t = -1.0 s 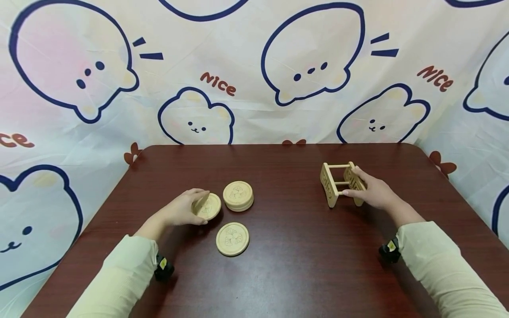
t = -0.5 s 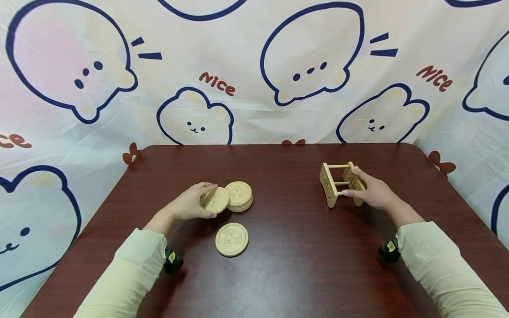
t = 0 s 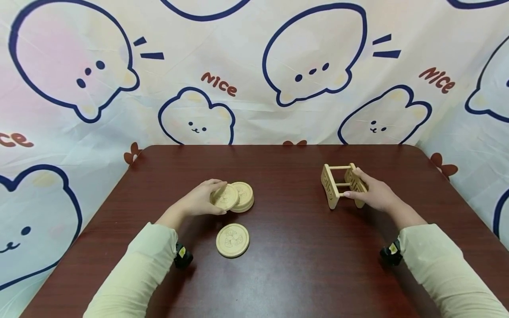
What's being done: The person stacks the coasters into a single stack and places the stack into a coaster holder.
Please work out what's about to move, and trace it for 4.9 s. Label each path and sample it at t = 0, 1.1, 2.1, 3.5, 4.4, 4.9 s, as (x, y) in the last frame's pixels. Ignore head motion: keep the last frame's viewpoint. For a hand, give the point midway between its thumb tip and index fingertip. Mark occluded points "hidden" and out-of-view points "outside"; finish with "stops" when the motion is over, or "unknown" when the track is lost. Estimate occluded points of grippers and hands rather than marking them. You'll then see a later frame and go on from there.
round wooden coaster: (225, 197) (236, 191) stops
left hand: (222, 196) (233, 191) (236, 191) (225, 197) (229, 216) (230, 222)

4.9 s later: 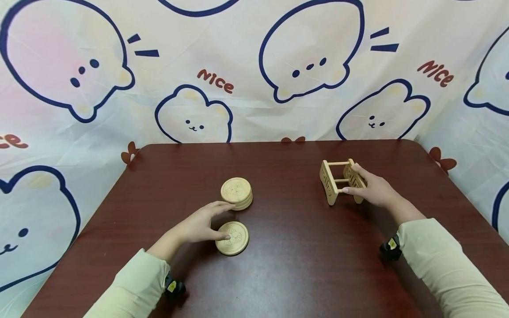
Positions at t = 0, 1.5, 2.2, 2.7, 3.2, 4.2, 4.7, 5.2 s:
round wooden coaster: (231, 238) (232, 238) (232, 238) (232, 236) (235, 227) (234, 195) (234, 190) (234, 188)
left hand: (228, 221) (228, 238) (227, 238) (228, 236) (231, 227) (229, 196) (228, 189) (229, 188)

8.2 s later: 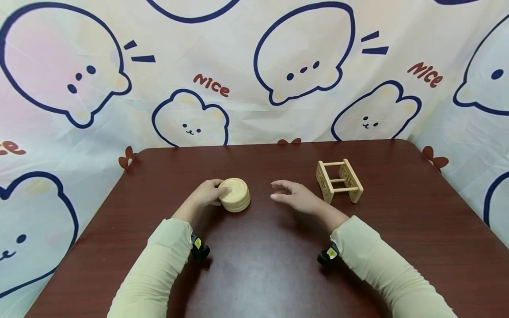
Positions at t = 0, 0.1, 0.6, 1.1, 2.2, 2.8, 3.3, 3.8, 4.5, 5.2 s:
stack of wooden coasters: (235, 195) (235, 195) (235, 195) (235, 194) (233, 195) (232, 195) (242, 194) (261, 188) (287, 183) (316, 173)
left hand: (224, 187) (224, 187) (223, 188) (224, 188) (222, 188) (220, 188) (229, 189) (249, 180) (276, 172) (305, 161)
right hand: (265, 190) (260, 191) (244, 191) (241, 187) (243, 191) (235, 192) (244, 192) (264, 185) (290, 179) (318, 169)

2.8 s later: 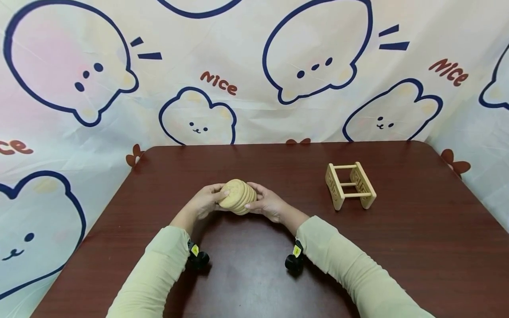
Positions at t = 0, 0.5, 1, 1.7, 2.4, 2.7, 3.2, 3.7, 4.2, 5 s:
stack of wooden coasters: (238, 197) (248, 197) (269, 192) (296, 187) (327, 177) (336, 176) (347, 174) (352, 173) (355, 172) (357, 173)
left hand: (226, 189) (235, 191) (256, 182) (284, 175) (314, 164) (323, 163) (335, 163) (338, 163) (343, 162) (346, 163)
right hand: (241, 194) (251, 194) (271, 188) (298, 183) (329, 173) (338, 172) (348, 170) (353, 169) (356, 168) (358, 170)

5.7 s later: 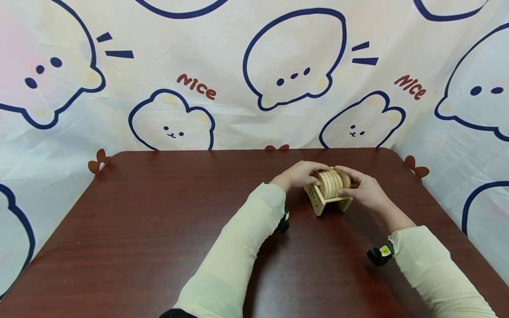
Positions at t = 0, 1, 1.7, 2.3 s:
left hand: (320, 176) (298, 177) (262, 181) (225, 192)
right hand: (331, 179) (336, 181) (297, 185) (265, 189)

